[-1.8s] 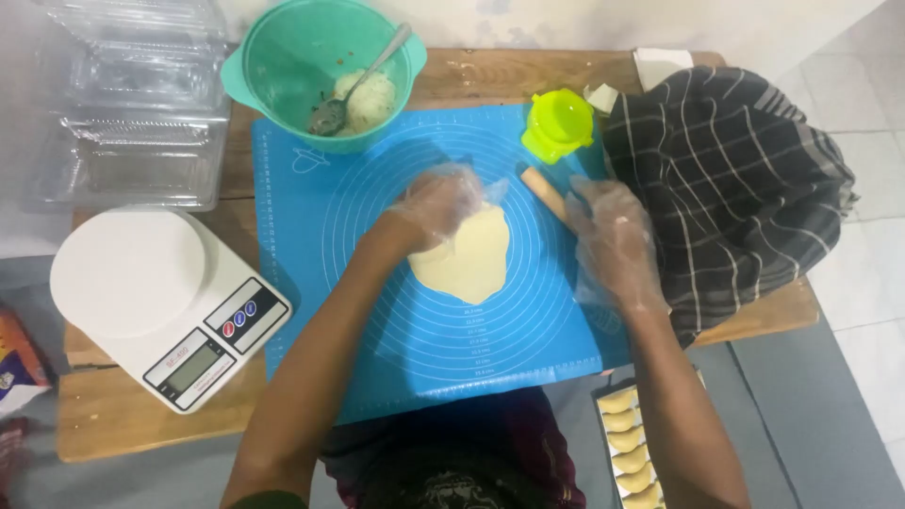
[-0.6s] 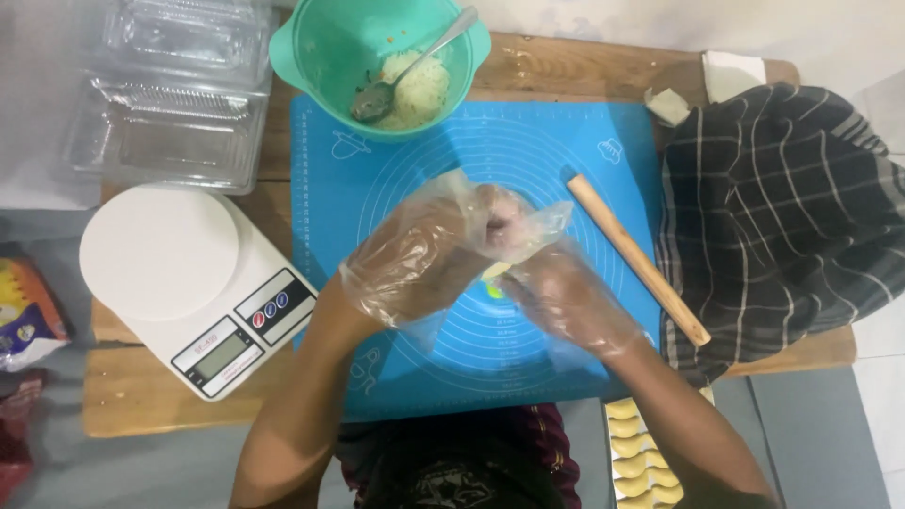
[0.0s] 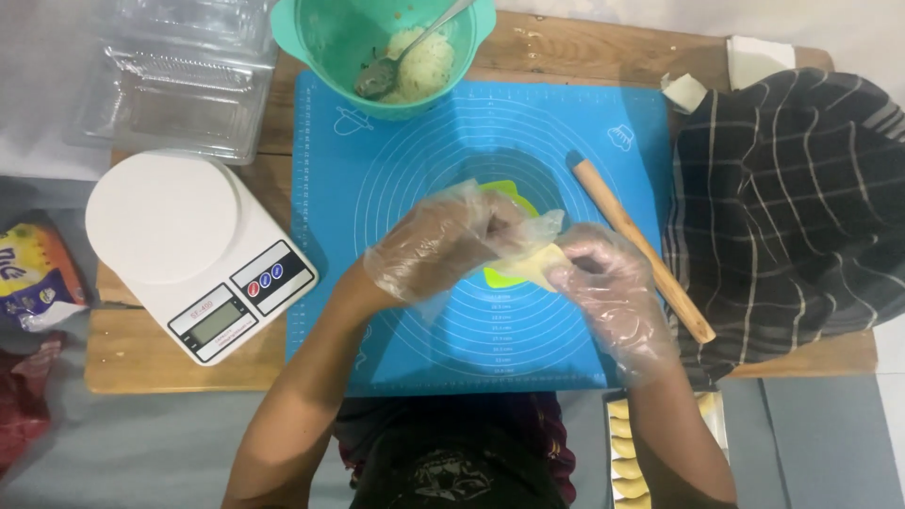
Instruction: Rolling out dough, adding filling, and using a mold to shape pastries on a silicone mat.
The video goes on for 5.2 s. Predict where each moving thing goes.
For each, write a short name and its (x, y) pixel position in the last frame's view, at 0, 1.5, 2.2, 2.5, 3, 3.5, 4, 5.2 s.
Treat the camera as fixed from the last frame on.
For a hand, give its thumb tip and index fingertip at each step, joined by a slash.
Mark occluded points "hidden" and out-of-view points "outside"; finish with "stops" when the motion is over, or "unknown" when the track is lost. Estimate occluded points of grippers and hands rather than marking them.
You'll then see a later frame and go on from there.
flat round dough sheet: (534, 264) (506, 230) (520, 220) (512, 224) (505, 221) (501, 216) (490, 215) (486, 209)
left hand: (527, 239)/(534, 236) (519, 194)/(520, 187) (534, 163)/(510, 172) (516, 159)/(491, 189) (495, 167)/(492, 162) (494, 189)/(497, 174) (464, 194)/(478, 179) (484, 183)/(488, 150)
right hand: (540, 268)/(546, 262) (551, 194)/(543, 208) (562, 173)/(557, 172) (539, 172)/(574, 176) (534, 175)/(534, 181) (537, 179)/(533, 142) (508, 195)/(491, 166) (472, 265)/(477, 216)

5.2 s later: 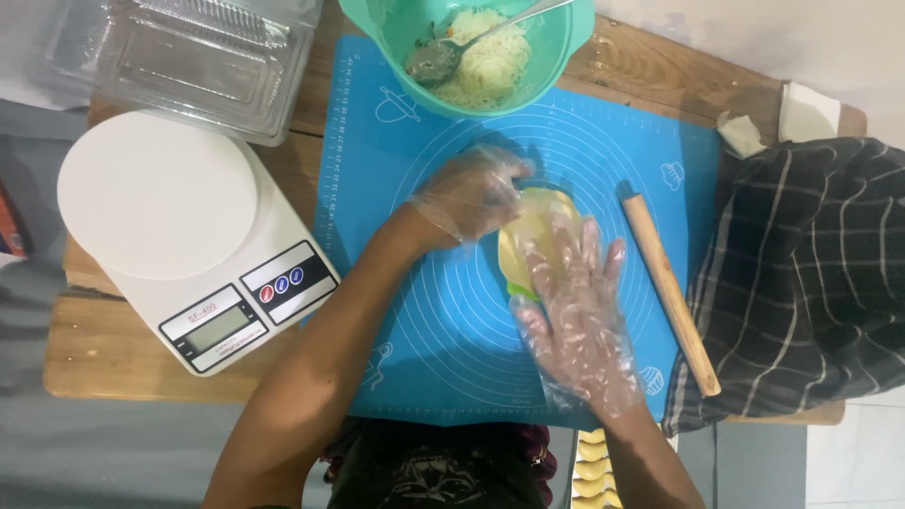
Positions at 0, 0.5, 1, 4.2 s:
flat round dough sheet: (536, 236) (545, 240) (550, 238) (481, 244)
teal plastic bowl: (467, 34) (467, 34) (467, 34) (499, 61)
left hand: (536, 205)/(543, 168) (516, 218)/(531, 187) (513, 261)/(543, 198) (457, 155)/(409, 115)
right hand: (518, 300)/(528, 244) (503, 320)/(515, 267) (534, 321)/(582, 255) (600, 85)/(595, 65)

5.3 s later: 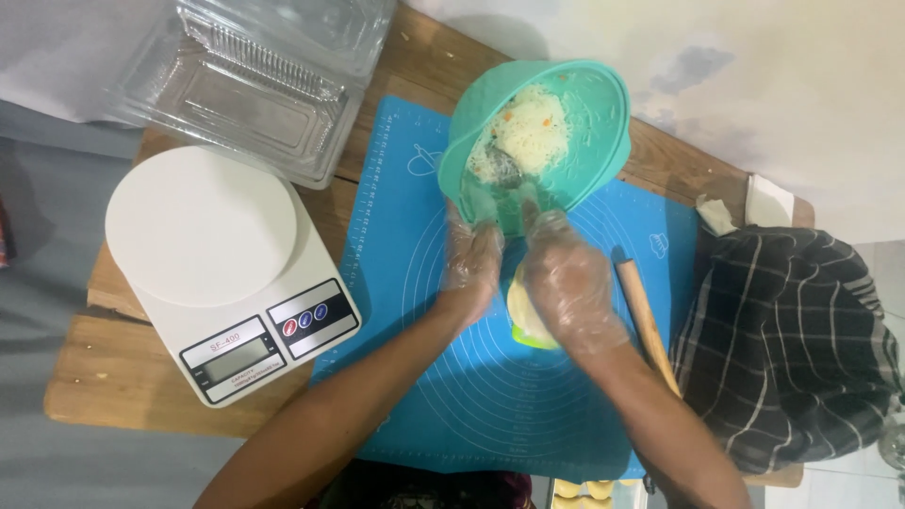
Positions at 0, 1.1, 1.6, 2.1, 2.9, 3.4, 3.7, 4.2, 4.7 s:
metal spoon: (512, 175) (535, 146) (503, 172) (490, 181) (507, 184) (535, 157) (498, 185) (499, 201) (539, 169)
left hand: (491, 233)/(463, 174) (502, 221)/(454, 168) (500, 217)/(457, 170) (499, 223)/(448, 172) (512, 216)/(441, 155) (504, 220)/(453, 148) (506, 227)/(462, 161) (516, 231)/(442, 158) (499, 229)/(436, 163)
right hand: (544, 256)/(534, 238) (556, 221)/(536, 215) (534, 237)/(529, 230) (508, 244)/(495, 229) (542, 209)/(528, 194) (579, 197)/(548, 191) (532, 237)/(505, 213) (529, 221)/(508, 209) (585, 214)/(565, 182)

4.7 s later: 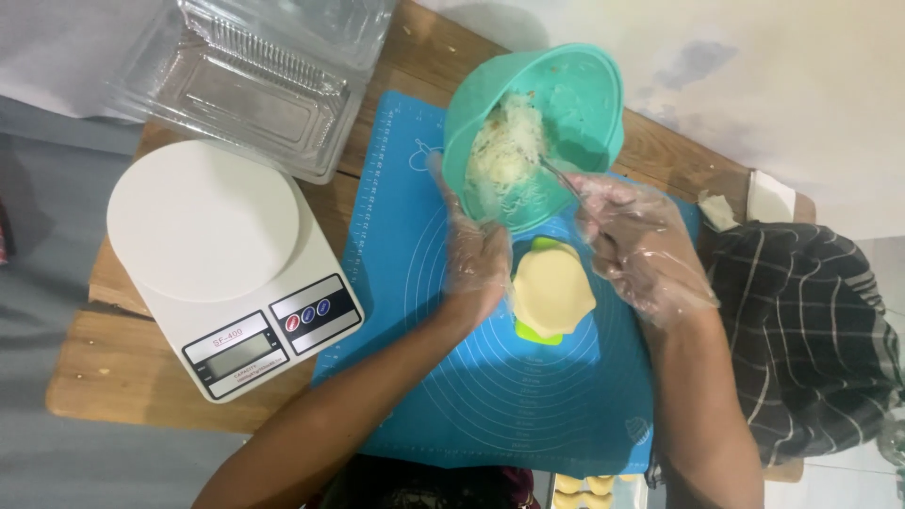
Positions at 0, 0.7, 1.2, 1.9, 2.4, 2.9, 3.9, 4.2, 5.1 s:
teal plastic bowl: (533, 136) (504, 127) stops
metal spoon: (544, 164) (636, 292) (597, 305) (604, 306) (566, 156) (515, 135) stops
spoonful of shredded filling: (518, 134) (617, 264) (578, 286) (563, 282) stops
left hand: (505, 226)/(440, 158) (481, 216)/(408, 148) (458, 188)/(396, 118) (466, 163)/(406, 109) (483, 162)/(447, 116) (528, 228)/(539, 181) (578, 254)/(577, 235) (577, 255)/(579, 237) (528, 220)/(509, 244)
right hand: (592, 210)/(571, 177) (690, 356)/(693, 350) (626, 355)/(617, 322) (638, 357)/(628, 328) (624, 220)/(594, 185) (625, 270)/(614, 250) (573, 292)/(585, 309) (590, 287)/(592, 280) (634, 273)/(646, 251)

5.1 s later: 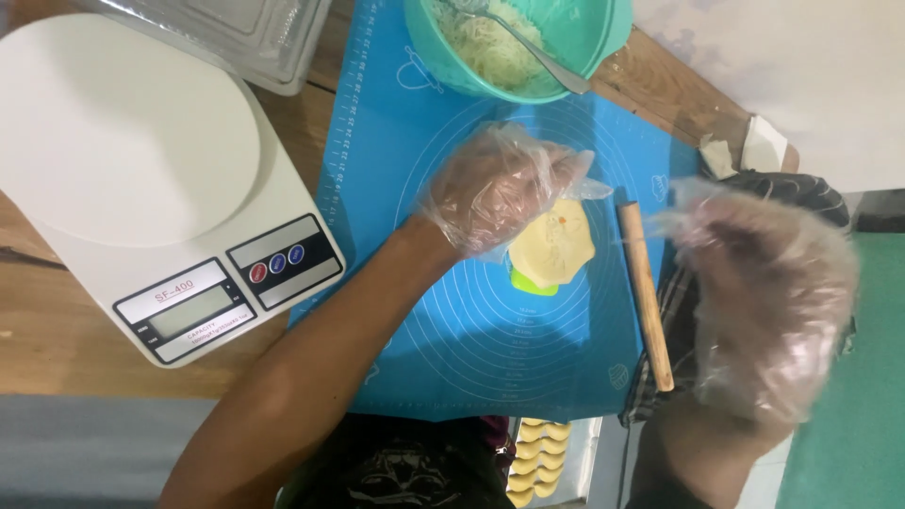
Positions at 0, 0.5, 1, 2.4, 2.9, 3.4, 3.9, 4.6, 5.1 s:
left hand: (545, 159)/(518, 188) (546, 167)/(544, 176) (529, 180)/(543, 172) (575, 226)/(578, 172) (561, 220)/(576, 194) (561, 216)/(572, 192) (559, 218)/(566, 194) (559, 219)/(574, 172) (559, 231)/(569, 208)
right hand: (675, 228)/(701, 203) outside (622, 193)/(619, 185) (611, 217)/(608, 204) (600, 206)/(604, 208) (602, 228)/(593, 214) (592, 228)/(609, 188) (592, 244)/(609, 207) (595, 257)/(591, 236)

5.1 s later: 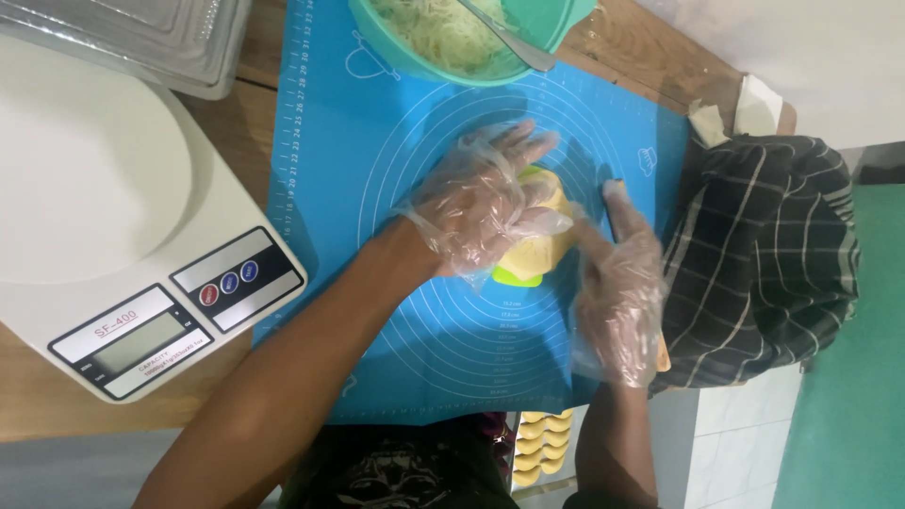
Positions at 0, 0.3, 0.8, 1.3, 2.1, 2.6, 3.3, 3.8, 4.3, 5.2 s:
left hand: (538, 219)/(549, 193) (537, 213)/(544, 193) (539, 208)/(545, 183) (543, 218)/(547, 191) (545, 219)/(559, 183) (552, 222)/(551, 192) (548, 212)/(557, 150) (549, 217)/(558, 185) (552, 212)/(561, 161) (551, 220)/(561, 165)
right hand: (578, 246)/(571, 225) (584, 259)/(564, 252) (579, 252)/(578, 227) (592, 296)/(568, 275) (564, 282)/(551, 280) (586, 272)/(563, 264) (574, 243)/(571, 252) (570, 245)/(564, 234) (573, 255)/(559, 227) (569, 230)/(591, 189)

